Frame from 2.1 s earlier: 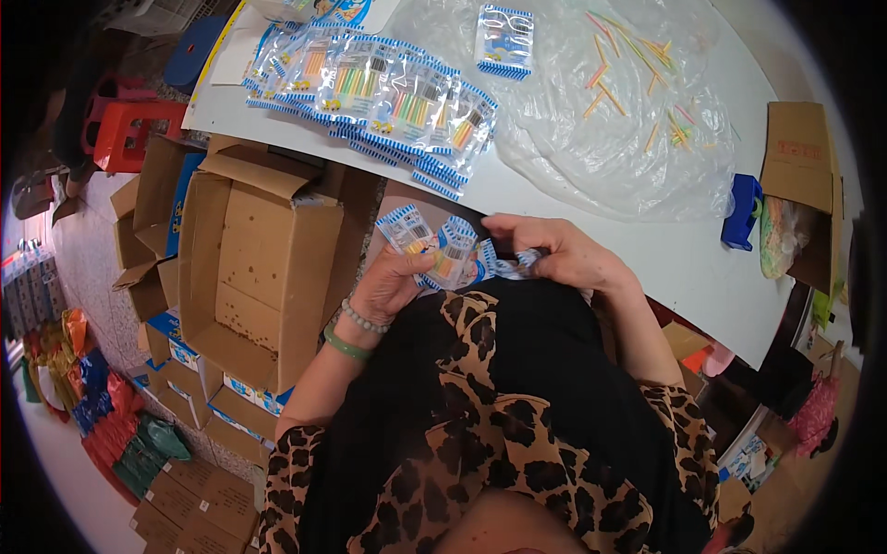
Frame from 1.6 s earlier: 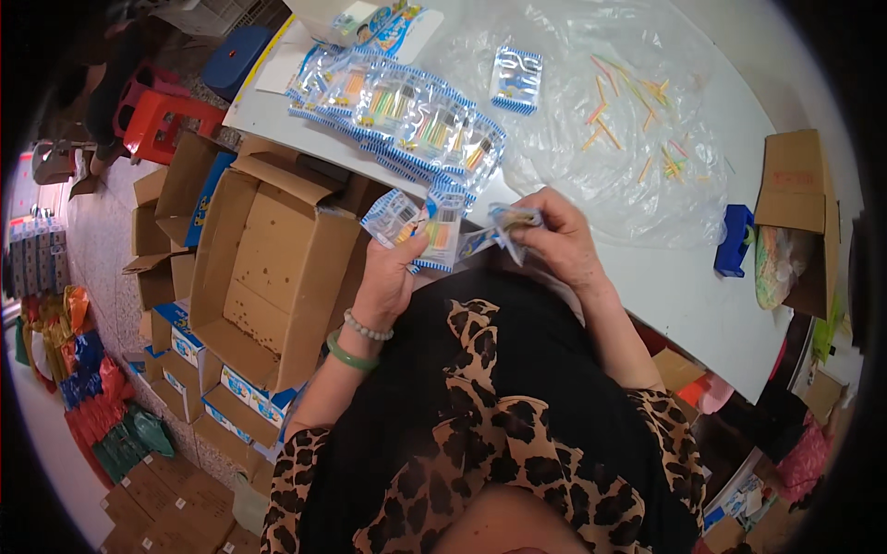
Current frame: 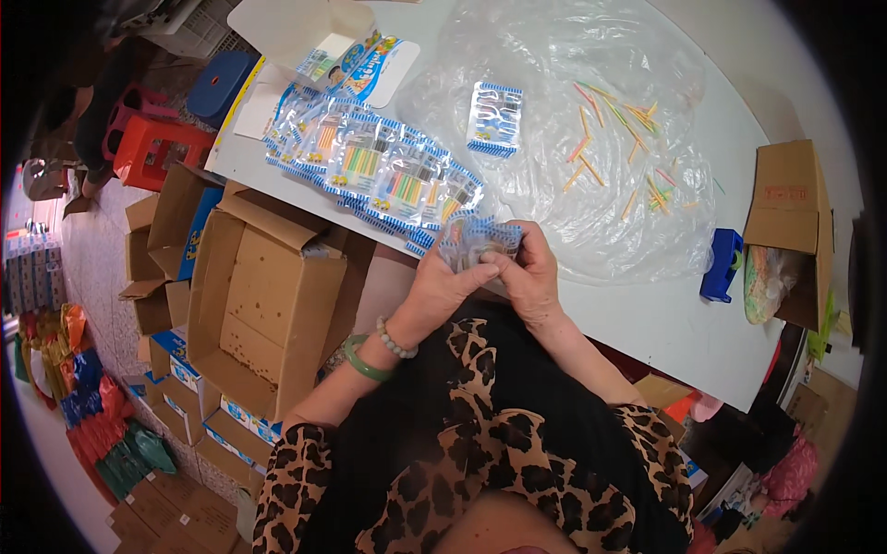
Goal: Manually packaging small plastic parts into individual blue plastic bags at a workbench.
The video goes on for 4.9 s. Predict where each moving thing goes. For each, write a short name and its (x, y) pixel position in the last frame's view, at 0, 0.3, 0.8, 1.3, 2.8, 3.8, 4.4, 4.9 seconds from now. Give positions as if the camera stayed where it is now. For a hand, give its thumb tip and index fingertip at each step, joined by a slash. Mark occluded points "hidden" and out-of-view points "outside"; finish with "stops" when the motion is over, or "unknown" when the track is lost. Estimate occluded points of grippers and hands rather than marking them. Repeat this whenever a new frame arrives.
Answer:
stack of blue-edged packets: (475, 242) (429, 259) (377, 234) (367, 233) (349, 244) (340, 229) (354, 229) (346, 236)
blue-edged packet of sticks: (460, 197) (460, 197) (426, 166) (424, 221) hidden hidden hidden hidden
blue-edged packet of sticks: (362, 157) (362, 157) (362, 157) (362, 157) (362, 157) (384, 157) hidden hidden
left hand: (490, 264)/(487, 239) (438, 268)/(441, 240) (380, 237)/(379, 212) (375, 235)/(377, 212) (372, 260)/(359, 224) (346, 233)/(342, 206) (369, 245)/(363, 212) (356, 240)/(350, 213)
right hand: (487, 258)/(493, 234) (464, 249)/(463, 221) (411, 187)/(450, 177) (415, 225)/(414, 190) (379, 233)/(387, 216) (394, 178)/(407, 133) (387, 242)/(385, 221) (400, 159)/(426, 113)

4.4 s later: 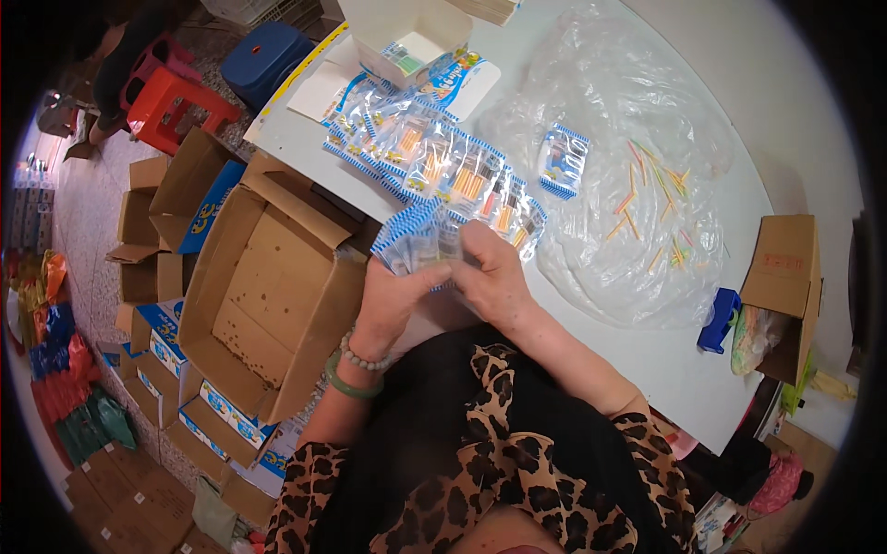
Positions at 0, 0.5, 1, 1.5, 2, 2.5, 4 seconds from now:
blue-edged packet of orange sticks: (471, 180) (474, 171) (485, 208) hidden hidden hidden hidden
blue-edged packet of sticks: hidden hidden hidden (481, 192) (489, 185) (499, 219) hidden
left hand: (436, 262)/(433, 226) (418, 254)/(414, 223) (417, 249)/(415, 221) (442, 277)/(437, 242) (434, 271)/(428, 234) (435, 263)/(431, 228) (445, 267)/(440, 234)
right hand: (449, 261)/(450, 239) (471, 180)/(504, 141) (491, 188)/(504, 156) (465, 241)/(474, 229) (483, 198)/(505, 180) (505, 217)/(501, 200) (451, 268)/(462, 236)

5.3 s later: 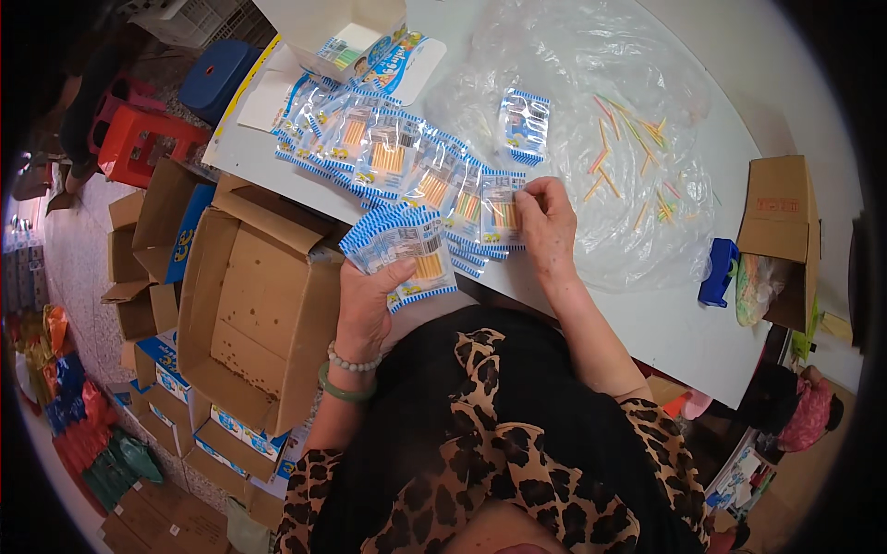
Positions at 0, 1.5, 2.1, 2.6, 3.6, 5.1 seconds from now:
stack of blue-edged packets: (402, 251) (277, 309) (244, 243) (252, 235) (243, 234) (243, 234)
left hand: (411, 263)/(401, 232) (335, 311)/(307, 270) (260, 242)/(255, 230) (265, 240)/(251, 223) (241, 257)/(230, 253) (491, 262)/(497, 244)
right hand: (517, 203)/(527, 188) (354, 305)/(339, 264) (404, 306)/(395, 290) (402, 307)/(392, 292) (485, 268)/(478, 260) (507, 258)/(498, 243)

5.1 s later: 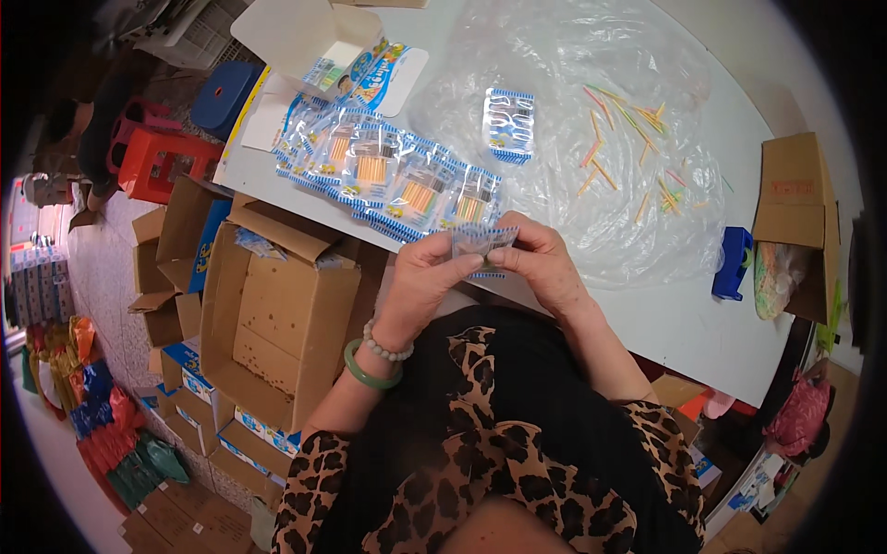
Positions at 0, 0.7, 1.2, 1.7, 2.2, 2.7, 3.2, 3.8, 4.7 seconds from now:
small stack of blue-edged packets: (481, 249) (429, 269) (440, 257) (418, 263) (422, 261) (421, 264) (414, 265) (382, 264) (388, 255)
blue-edged packet of orange sticks: (473, 198) (493, 208) (461, 248) hidden hidden hidden hidden hidden hidden
blue-edged packet of sticks: hidden hidden hidden (480, 218) (517, 226) hidden hidden hidden hidden
blue-edged packet of orange sticks: hidden hidden hidden hidden (475, 224) (475, 224) (511, 238) hidden hidden
blue-edged packet of orange sticks: hidden (419, 190) (419, 190) (419, 190) (419, 190) (419, 190) (419, 190) (420, 186) (392, 264)
left hand: (475, 263)/(482, 245) (410, 252)/(429, 242) (430, 255)/(442, 239) (421, 264)/(423, 243) (427, 264)/(430, 242) (429, 263)/(429, 241) (423, 265)/(422, 244) (387, 261)/(377, 239) (380, 255)/(381, 229)
right hand: (491, 259)/(483, 244) (498, 205)/(513, 178) (457, 254)/(453, 241) (477, 225)/(504, 195) (505, 236)/(510, 208) (458, 264)/(474, 248) (502, 246)/(518, 243) (426, 217)/(458, 191) (400, 258)/(412, 217)

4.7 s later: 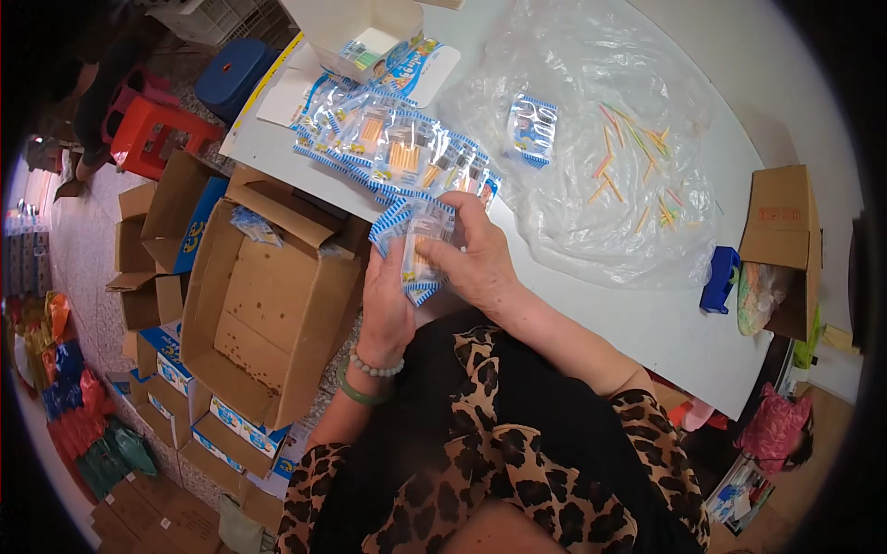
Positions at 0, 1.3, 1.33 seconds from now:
small stack of blue-edged packets: (412, 242) (450, 311) (445, 304)
blue-edged packet of orange sticks: (403, 151) (434, 155) (436, 153)
left hand: (405, 241)/(405, 216) (451, 327)/(455, 300) (446, 321)/(450, 295)
right hand: (425, 247)/(440, 207) (435, 158)/(461, 122) (438, 157)/(458, 124)

